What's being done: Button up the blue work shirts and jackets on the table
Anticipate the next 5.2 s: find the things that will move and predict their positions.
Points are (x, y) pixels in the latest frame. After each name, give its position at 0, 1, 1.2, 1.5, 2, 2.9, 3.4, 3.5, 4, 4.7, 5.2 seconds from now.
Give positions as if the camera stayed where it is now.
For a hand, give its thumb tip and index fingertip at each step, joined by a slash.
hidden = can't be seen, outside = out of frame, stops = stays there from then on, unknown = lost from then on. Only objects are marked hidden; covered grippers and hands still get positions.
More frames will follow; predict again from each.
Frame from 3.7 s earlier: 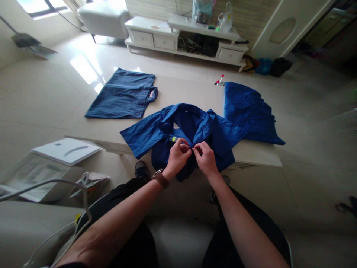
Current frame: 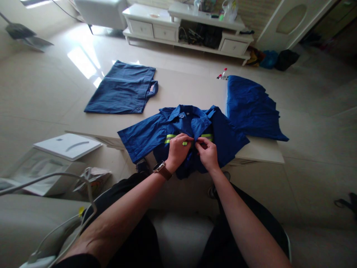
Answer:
left hand: (190, 141)/(195, 142) (192, 145)/(192, 141) (194, 144)/(190, 140) (192, 142)/(187, 138) (192, 145)/(189, 140) (189, 139)/(184, 138) (187, 138)/(185, 133) (187, 138)/(185, 135) (189, 139)/(190, 137) stops
right hand: (195, 142)/(194, 141) (197, 144)/(196, 146) (196, 144)/(195, 146) (196, 142)/(195, 145) (196, 140)/(198, 144) (203, 138)/(206, 138) (204, 139)/(206, 138) (204, 139)/(206, 138) (206, 139)/(209, 138) stops

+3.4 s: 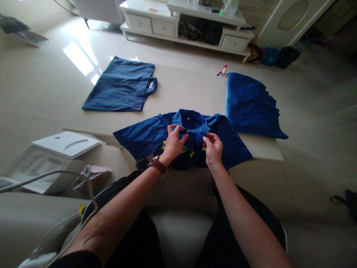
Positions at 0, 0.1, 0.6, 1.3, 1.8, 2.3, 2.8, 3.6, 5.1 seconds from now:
left hand: (187, 135)/(185, 131) (187, 136)/(185, 133) (189, 137)/(189, 135) (190, 137)/(190, 135) (191, 138)/(190, 137) (192, 136)/(191, 133) (189, 136)/(192, 136) (193, 142)/(192, 136) (180, 130)/(181, 122)
right hand: (204, 137)/(206, 136) (204, 137)/(206, 136) (206, 137)/(209, 136) (204, 137)/(210, 137) (204, 137)/(209, 137) (203, 135)/(203, 135) (199, 137)/(198, 139) (195, 140)/(194, 141) (202, 136)/(207, 136)

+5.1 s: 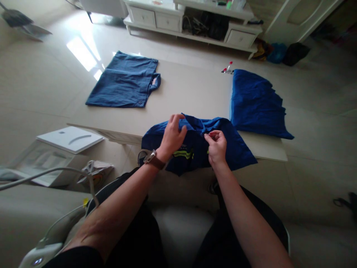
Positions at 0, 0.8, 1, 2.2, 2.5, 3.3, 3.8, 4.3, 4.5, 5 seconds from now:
royal blue work shirt with double yellow stripes: (197, 145) (192, 147) (190, 148) (272, 251) (240, 235) (199, 121) (197, 122) (196, 121) (197, 120) (194, 123)
left hand: (183, 127)/(185, 120) (175, 124)/(177, 125) (174, 121)/(174, 123) unknown
right hand: (206, 134)/(211, 134) (213, 125)/(215, 119) (203, 127)/(202, 120) unknown

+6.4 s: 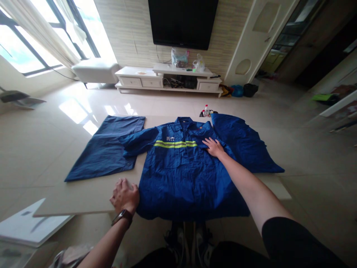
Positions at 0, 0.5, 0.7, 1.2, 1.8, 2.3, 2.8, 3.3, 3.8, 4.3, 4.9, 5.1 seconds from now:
royal blue work shirt with double yellow stripes: (187, 167) (188, 168) (189, 168) (188, 169) (189, 169) (190, 168) (190, 168) (190, 168) (193, 178) (208, 251) (190, 189) (185, 170)
left hand: (133, 183)/(126, 178) (133, 183)/(126, 178) (133, 184)/(126, 178) (133, 183)/(126, 178) (132, 185)/(126, 179) (133, 184)/(126, 179) (133, 184)/(126, 179) (131, 190)/(131, 183) (147, 219)/(144, 220) outside (109, 170)/(107, 166) (124, 150)/(121, 149)
right hand: (206, 148)/(202, 142) (207, 149)/(206, 141) (206, 139)/(208, 136) (170, 143)/(171, 140) (129, 150)/(129, 151) (171, 146)/(172, 146) (166, 152)/(165, 151) (240, 199)/(245, 196) (249, 216)/(252, 210) outside/(339, 240) (261, 155)/(260, 154) (233, 142)/(234, 141)

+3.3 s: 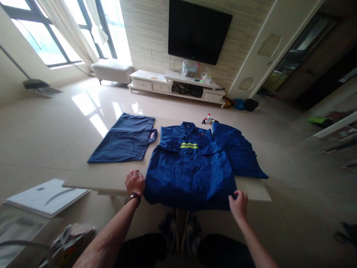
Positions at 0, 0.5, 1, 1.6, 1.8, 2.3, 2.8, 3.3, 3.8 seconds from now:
royal blue work shirt with double yellow stripes: (190, 167) (192, 173) (200, 212) (191, 177) (187, 165) (184, 169) (212, 203) (258, 182) (262, 141)
left hand: (140, 177)/(140, 172) (153, 200)/(151, 199) (115, 231)/(116, 221) (133, 155)/(132, 152) (141, 143)/(139, 142) (146, 186)/(146, 182) (124, 176)/(116, 182) (190, 128)/(189, 128) (212, 116)/(212, 116)
right hand: (229, 195)/(233, 194) (234, 207)/(237, 203) (295, 242)/(290, 220) (247, 159)/(247, 158) (227, 148)/(228, 147) (223, 182)/(225, 181) (299, 205)/(293, 197) outside (254, 166)/(254, 164)

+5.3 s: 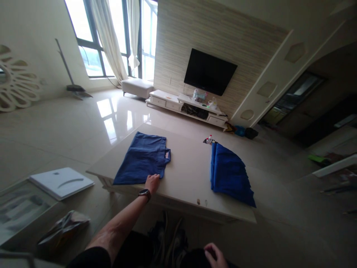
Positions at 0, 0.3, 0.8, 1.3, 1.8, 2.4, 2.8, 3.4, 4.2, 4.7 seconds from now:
gray-blue work shirt with single yellow stripe: (144, 159) (153, 180) outside outside (193, 200) (192, 130) (179, 170) (177, 174) stops
left hand: (159, 180)/(161, 181) (174, 196)/(173, 201) unknown
right hand: (205, 249)/(206, 252) (195, 231)/(194, 224) outside/(202, 253) outside (270, 133)/(268, 137) (233, 155)/(229, 151) (207, 203)/(204, 198) (210, 202)/(207, 193) stops

